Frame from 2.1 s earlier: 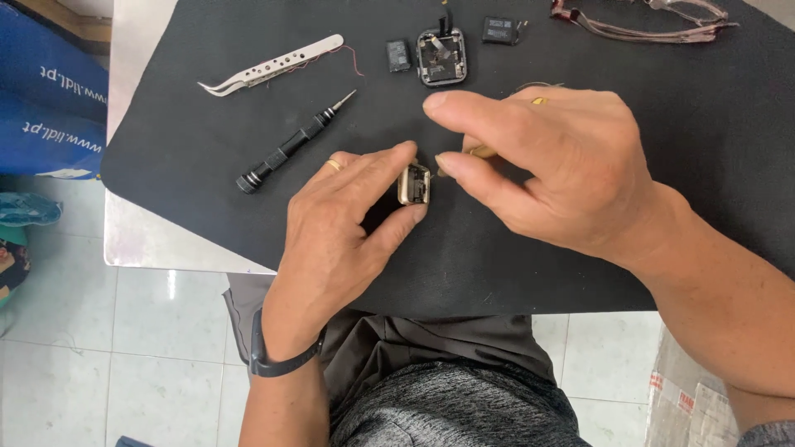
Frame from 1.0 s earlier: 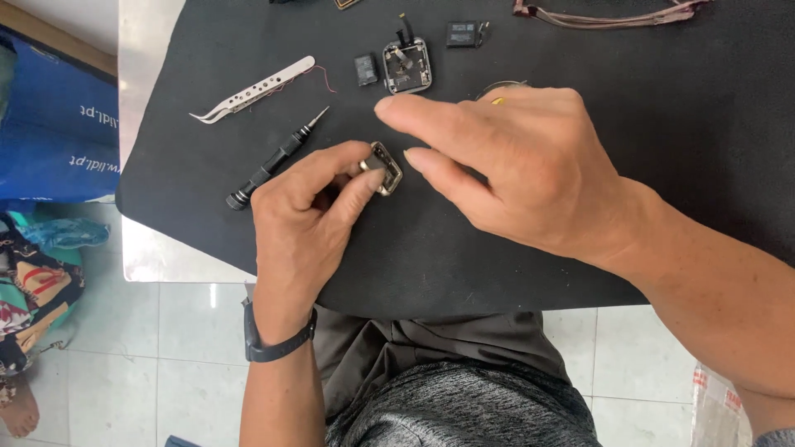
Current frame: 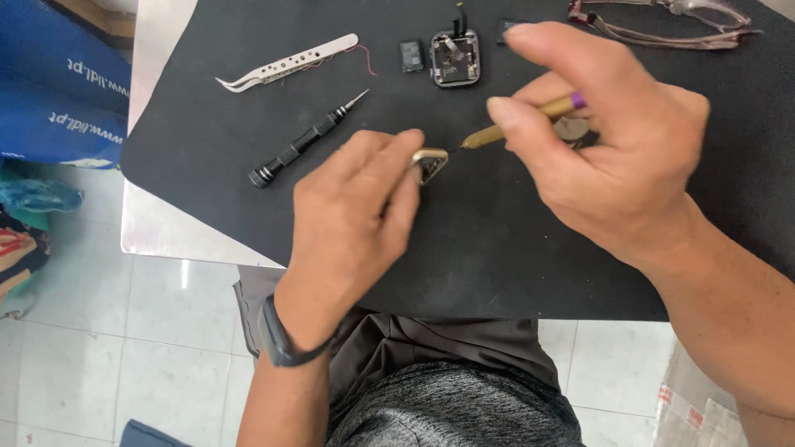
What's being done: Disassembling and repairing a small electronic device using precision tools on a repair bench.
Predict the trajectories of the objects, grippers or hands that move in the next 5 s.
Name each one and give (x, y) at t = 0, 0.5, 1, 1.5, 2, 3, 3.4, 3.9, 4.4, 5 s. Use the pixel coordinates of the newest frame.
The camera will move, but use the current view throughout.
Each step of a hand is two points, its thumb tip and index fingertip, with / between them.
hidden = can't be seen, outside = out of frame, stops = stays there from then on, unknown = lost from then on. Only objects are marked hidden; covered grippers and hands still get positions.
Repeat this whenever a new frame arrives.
gold smartwatch case: (429, 164) (431, 165) (427, 170) (429, 170) (426, 167) (409, 181) (402, 187) hidden hidden (404, 186)
gold precision screwdriver with purple band: (522, 120) (508, 147) (447, 179) (445, 178) (431, 184) hidden hidden hidden hidden hidden
left hand: (410, 162)/(419, 134) (417, 172)/(422, 144) (411, 182)/(417, 155) (412, 180)/(418, 155) (408, 174)/(417, 151) (388, 171)/(389, 193) (393, 167)/(373, 209) (392, 168)/(373, 208) (384, 173)/(377, 202) (385, 171)/(386, 197)
right hand: (499, 87)/(518, 40) (473, 130)/(477, 96) (463, 155)/(460, 147) (465, 150)/(457, 146) (450, 160)/(443, 157) (438, 167)/(366, 179) (427, 162)/(362, 158) (404, 153)/(395, 162) (417, 177)/(364, 182) (411, 176)/(370, 183)

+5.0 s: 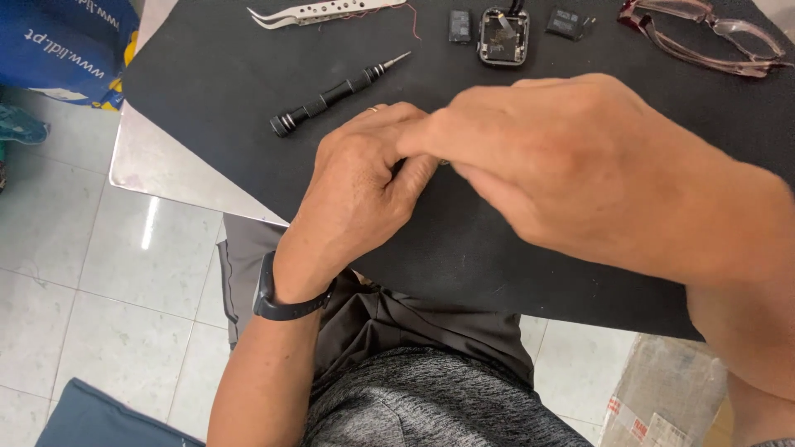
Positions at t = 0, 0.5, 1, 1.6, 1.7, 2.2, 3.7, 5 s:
gold smartwatch case: (445, 160) (445, 160) (451, 153) (450, 154) (450, 154) (449, 154) (466, 149) (468, 140)
gold precision screwdriver with purple band: hidden hidden hidden hidden hidden hidden (524, 128) (554, 92)
left hand: (427, 142)/(424, 169) (430, 141)/(430, 169) (438, 140)/(458, 136) (429, 148)/(443, 162) (429, 149)/(439, 163) (445, 145)/(458, 152) (449, 145)/(465, 129) (445, 137)/(455, 116)
right hand: (464, 148)/(422, 148) (467, 140)/(434, 149) (475, 132)/(419, 102) (477, 150)/(414, 148) (466, 151)/(420, 151) (458, 142)/(446, 146) (497, 117)/(476, 110) (540, 59)/(534, 42)

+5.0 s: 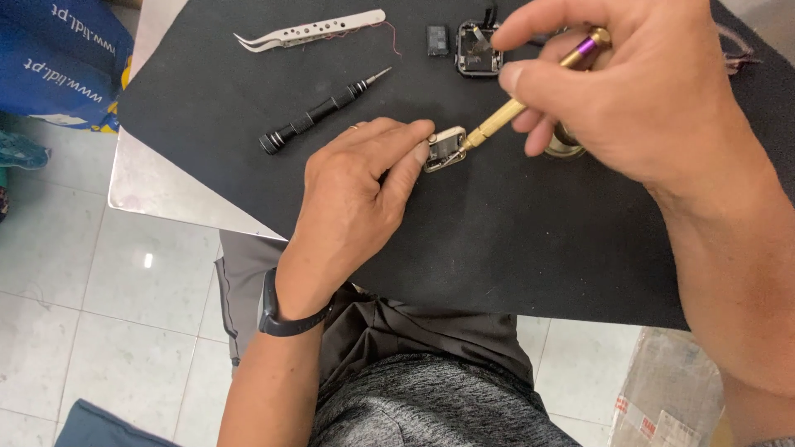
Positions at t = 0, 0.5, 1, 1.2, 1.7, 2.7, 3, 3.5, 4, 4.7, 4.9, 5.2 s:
gold smartwatch case: (445, 149) (445, 154) (459, 172) (460, 172) (460, 171) (451, 171) (451, 171) (452, 165) (442, 174) (438, 181) (446, 165) (442, 184)
gold precision screwdriver with purple band: (522, 101) (555, 98) (568, 138) (581, 155) (550, 191) (470, 176) (469, 176) hidden hidden hidden hidden hidden
left hand: (422, 148)/(431, 126) (418, 152)/(435, 134) (435, 166)/(450, 152) (436, 169)/(451, 154) (442, 167)/(445, 156) (437, 167)/(440, 157) (437, 168)/(440, 159) (439, 166)/(446, 161) (438, 167)/(443, 164) (434, 164)/(431, 180) (436, 170)/(446, 157) (437, 169)/(436, 178)
right hand: (507, 71)/(499, 55) (542, 70)/(537, 41) (568, 109)/(538, 80) (563, 132)/(526, 119) (520, 179)/(507, 152) (466, 159)/(464, 155) (470, 160)/(462, 158) (455, 153)/(447, 157) (451, 151)/(430, 154) (454, 170)/(405, 152) (441, 160)/(436, 156) (461, 155)/(418, 160)

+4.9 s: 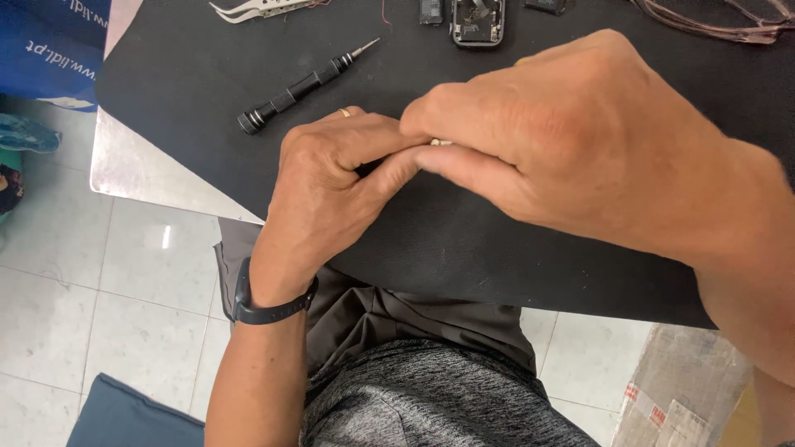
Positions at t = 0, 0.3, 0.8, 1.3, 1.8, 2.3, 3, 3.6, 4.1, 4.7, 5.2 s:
gold smartwatch case: (440, 145) (434, 167) (437, 168) (437, 166) (437, 163) (438, 161) hidden hidden hidden hidden (439, 155)
left hand: (428, 152)/(440, 136) (429, 150)/(429, 160) (428, 149)/(430, 153) (430, 147)/(432, 155) (431, 149)/(435, 151) (432, 148)/(434, 150) (419, 149)/(434, 152) (410, 147)/(407, 178) (420, 147)/(427, 160) (421, 149)/(410, 171) (430, 148)/(436, 149)
right hand: (432, 140)/(425, 135) (454, 134)/(404, 140) (464, 133)/(408, 131) (461, 135)/(412, 136) (463, 130)/(417, 133) (466, 125)/(424, 134) (448, 120)/(409, 142) (472, 150)/(360, 159) (453, 137)/(393, 140) (437, 136)/(403, 143) (451, 138)/(418, 126)

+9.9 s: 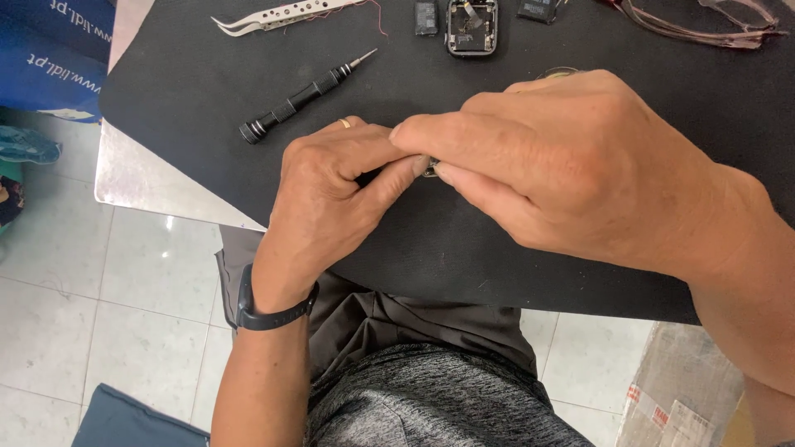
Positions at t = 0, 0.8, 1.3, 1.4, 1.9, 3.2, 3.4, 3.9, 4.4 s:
left hand: (426, 154)/(431, 156) (424, 154)/(421, 170) (427, 153)/(419, 173) (428, 153)/(419, 172) (428, 153)/(427, 166) (419, 157)/(419, 172) (422, 158)/(427, 165) stops
right hand: (444, 151)/(410, 142) (441, 153)/(405, 140) (443, 155)/(409, 140) (445, 155)/(411, 138) (443, 153)/(412, 137) (424, 134)/(405, 136) (423, 144)/(407, 134) (442, 146)/(408, 141) (453, 149)/(394, 145)

